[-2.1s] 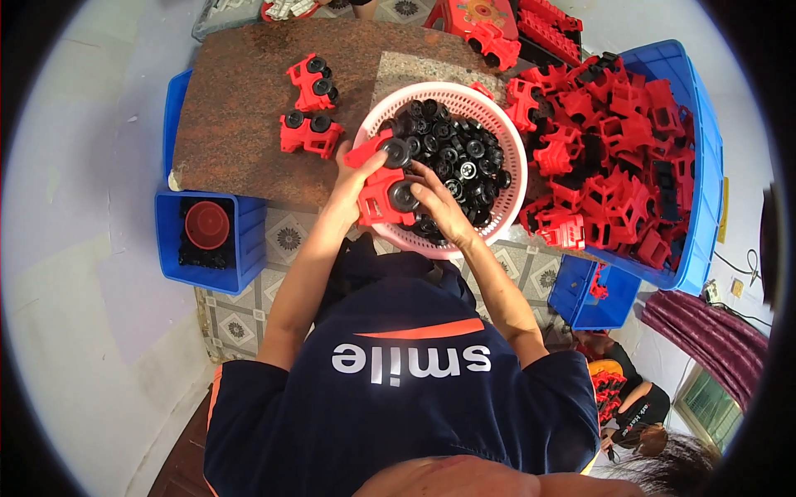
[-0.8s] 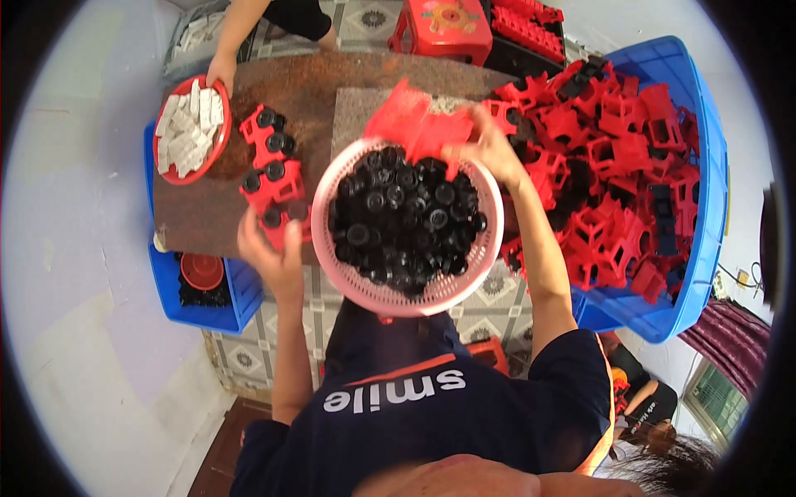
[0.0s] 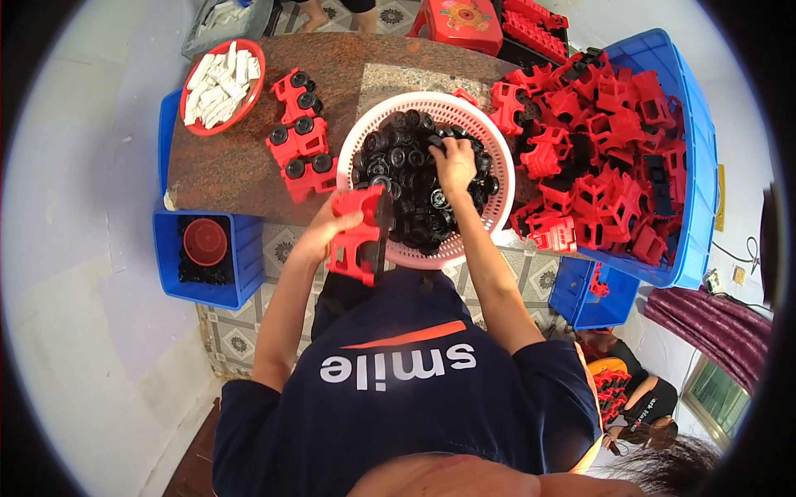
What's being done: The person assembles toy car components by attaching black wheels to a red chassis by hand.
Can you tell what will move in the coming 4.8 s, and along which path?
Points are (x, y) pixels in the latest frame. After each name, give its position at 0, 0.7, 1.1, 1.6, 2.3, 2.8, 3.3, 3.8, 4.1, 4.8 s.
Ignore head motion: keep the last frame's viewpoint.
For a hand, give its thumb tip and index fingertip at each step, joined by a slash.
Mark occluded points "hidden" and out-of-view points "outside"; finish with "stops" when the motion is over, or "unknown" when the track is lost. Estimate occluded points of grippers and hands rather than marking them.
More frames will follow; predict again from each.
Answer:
red toy car chassis: (358, 234) (383, 208) (384, 237) (373, 218) (381, 176) (394, 198) (357, 271) (374, 207) (390, 204) (387, 228)
black toy wheel: hidden (410, 180) (406, 216) (374, 195) (395, 150) (406, 170) hidden hidden hidden hidden
black toy wheel: hidden hidden hidden hidden (407, 197) (415, 217) hidden hidden hidden hidden
black toy wheel: hidden hidden hidden hidden hidden hidden hidden hidden (415, 188) (406, 218)
left hand: (360, 213)/(359, 188) (395, 182)/(371, 152) (393, 226)/(376, 181) (374, 206)/(366, 184) (395, 164)/(358, 139) (410, 224)/(379, 172) (360, 241)/(382, 214) (370, 187)/(353, 168) (398, 187)/(374, 159) (397, 221)/(377, 189)
right hand: (433, 149)/(444, 143) (412, 185)/(419, 170) (407, 221)/(405, 188) (416, 122)/(430, 120) (407, 199)/(414, 186) (413, 205)/(404, 177) (395, 288)/(365, 251) (450, 159)/(446, 150) (418, 190)/(422, 178) (417, 212)/(408, 184)

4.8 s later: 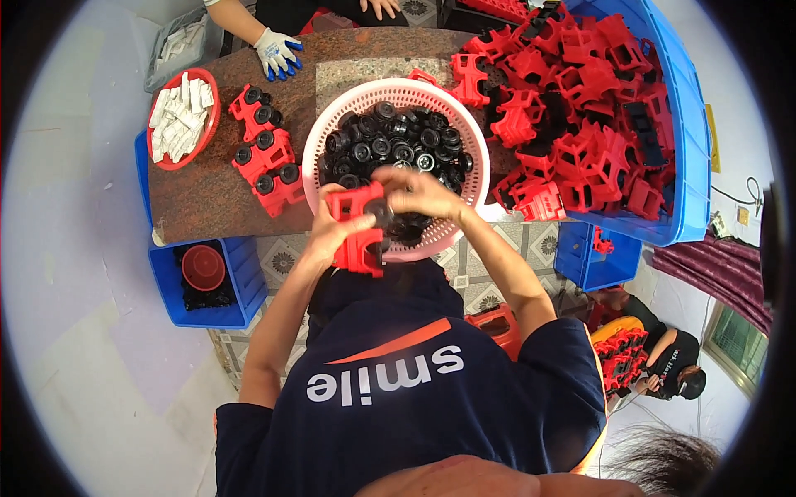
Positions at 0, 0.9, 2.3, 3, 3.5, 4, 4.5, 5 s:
red toy car chassis: (358, 229) (340, 188) (236, 189) stops
red toy car chassis: (537, 200) (537, 200) (537, 200) (540, 190) (525, 171) (512, 160) (388, 176) (350, 190)
black toy wheel: (378, 214) (354, 156) hidden hidden hidden hidden hidden hidden
left hand: (369, 219)/(345, 190) (345, 170)/(321, 143) (232, 186)/(216, 210) (510, 220)/(536, 163) (517, 189)/(520, 150) (512, 169)/(498, 131) (354, 158)/(374, 148) (326, 178)/(331, 166)
right hand: (387, 206)/(377, 178) (375, 197)/(384, 166) (518, 216)/(569, 204) (523, 199)/(563, 187) (564, 192)/(570, 183) (537, 201)/(546, 190) (528, 196)/(534, 185) (439, 141)/(444, 133)

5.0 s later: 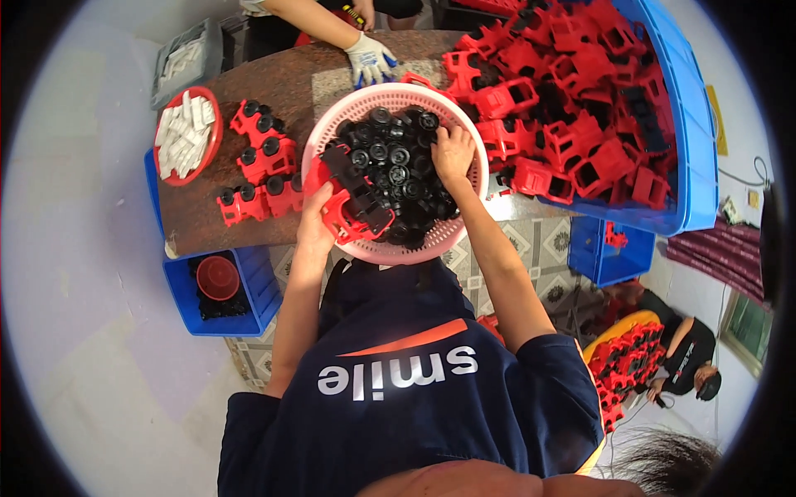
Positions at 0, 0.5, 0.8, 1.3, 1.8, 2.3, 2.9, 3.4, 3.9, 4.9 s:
red toy car chassis: (348, 196) (345, 191) (348, 198) (353, 235) (338, 180) (329, 179) (339, 174) (343, 207) (340, 216) (335, 254)
black toy wheel: hidden (367, 169) (363, 178) (369, 222) (338, 152) (329, 151) (348, 145) (350, 183) (349, 195) hidden
black toy wheel: hidden hidden hidden hidden hidden hidden (370, 186) (372, 228) (376, 237) hidden
left hand: (324, 186)/(329, 174) (342, 168)/(333, 148) (348, 183)/(324, 152) (366, 224)/(342, 184) (332, 158)/(303, 156) (323, 157)/(294, 156) (340, 150)/(300, 142) (361, 219)/(331, 178) (366, 233)/(291, 184) (312, 240)/(331, 207)
right hand: (438, 143)/(442, 135) (372, 167)/(375, 153) (365, 176)/(372, 164) (378, 202)/(371, 184) (429, 141)/(431, 134) (401, 147)/(410, 129) (374, 187)/(374, 170) (373, 222)/(361, 188) (379, 236)/(358, 182) (365, 147)/(366, 137)

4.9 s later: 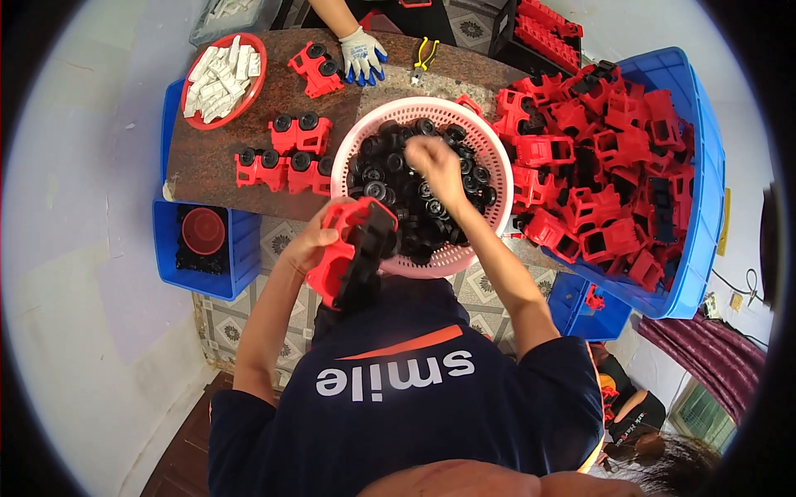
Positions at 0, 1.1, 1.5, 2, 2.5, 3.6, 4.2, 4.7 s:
red toy car chassis: (352, 252) (350, 227) (353, 218) (354, 251) (340, 254) (344, 191) (282, 219) (220, 159)
black toy wheel: hidden hidden (393, 191) (379, 234) (360, 243) (364, 165) (295, 195) hidden
black toy wheel: hidden hidden hidden hidden hidden (375, 210) (315, 232) hidden
left hand: (338, 234)/(359, 204) (356, 195)/(339, 189) (363, 186)/(346, 176) (365, 231)/(347, 194) (356, 262)/(350, 223) (366, 185)/(339, 163) (307, 236)/(292, 198) (218, 150)/(230, 153)
right hand: (407, 155)/(409, 145) (416, 161)/(427, 137) (404, 192)/(398, 172) (388, 239)/(383, 198) (371, 245)/(366, 207) (372, 212)/(379, 199) (305, 230)/(316, 192) (477, 199)/(490, 188)

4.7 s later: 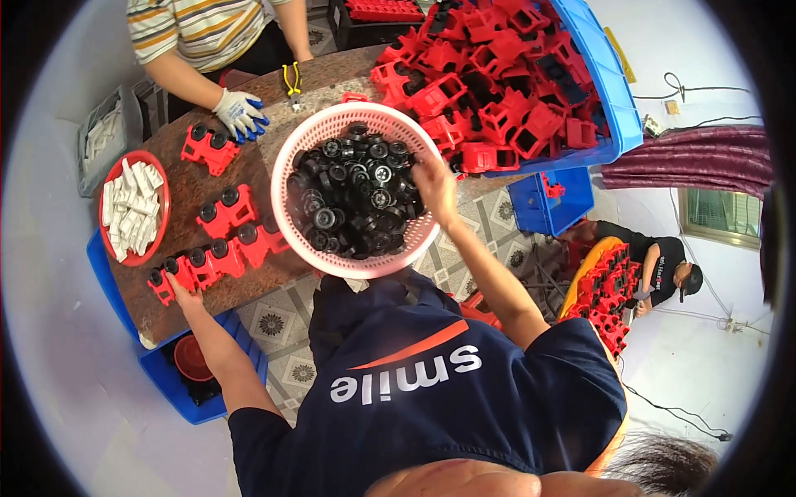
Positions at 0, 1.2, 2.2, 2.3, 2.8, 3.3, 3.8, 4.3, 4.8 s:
red toy car chassis: (445, 130) (348, 218) (356, 261) (343, 246) (325, 234) (310, 213) (323, 214) (330, 211) (334, 233)
black toy wheel: hidden hidden (375, 236) (355, 225) (324, 207) (310, 186) (332, 190) (340, 186) (343, 210)
black toy wheel: hidden hidden hidden hidden hidden (358, 170) (360, 223) (365, 223) (371, 243)
left hand: (167, 271)/(178, 268) (342, 195)/(318, 192) (372, 241)/(330, 222) (356, 229)/(324, 217) (325, 212)/(306, 204) (312, 192)/(279, 196) (332, 194)/(295, 195) (342, 202)/(306, 186) (373, 252)/(319, 214)
right hand: (413, 169)/(417, 154) (394, 154)/(387, 146) (371, 218)/(353, 200) (352, 141)/(352, 141) (343, 127)/(361, 125) (365, 165)/(365, 162) (363, 219)/(367, 213) (366, 216)/(359, 193) (376, 242)/(349, 211)

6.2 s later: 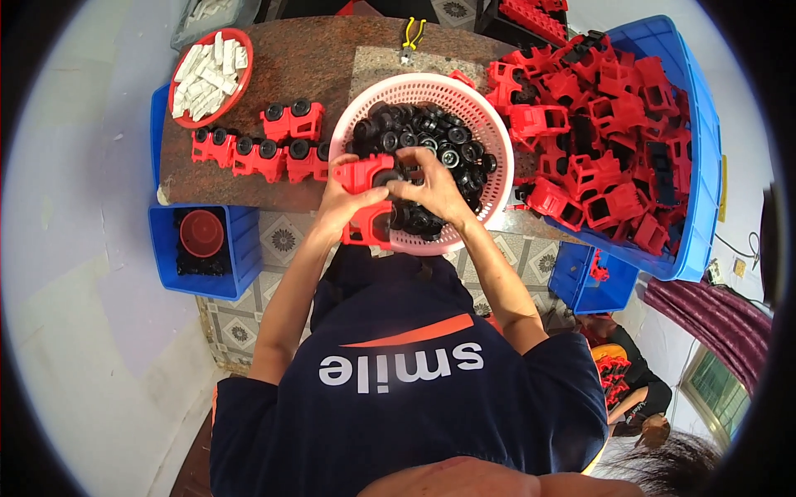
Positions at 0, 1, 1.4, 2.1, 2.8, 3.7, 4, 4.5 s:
red toy car chassis: (368, 199) (357, 165) (356, 176) (348, 181) (232, 193) (236, 166) stops
red toy car chassis: (539, 122) (539, 122) (539, 122) (539, 122) (539, 122) (423, 159) (374, 192) (376, 189)
black toy wheel: (388, 181) (364, 137) (367, 147) (367, 146) hidden hidden hidden hidden
left hand: (384, 192)/(357, 158) (361, 141)/(346, 135) (362, 147)/(355, 138) (353, 167)/(314, 160) (234, 186)/(239, 186) (458, 177)/(408, 123) (379, 176)/(365, 155) (378, 169)/(365, 152)
right hand: (393, 187)/(400, 156) (404, 190)/(396, 173) (404, 198)/(394, 185) (378, 183)/(382, 158) (389, 178)/(393, 168) (428, 186)/(458, 161) (437, 127)/(445, 111) (413, 168)/(412, 153)

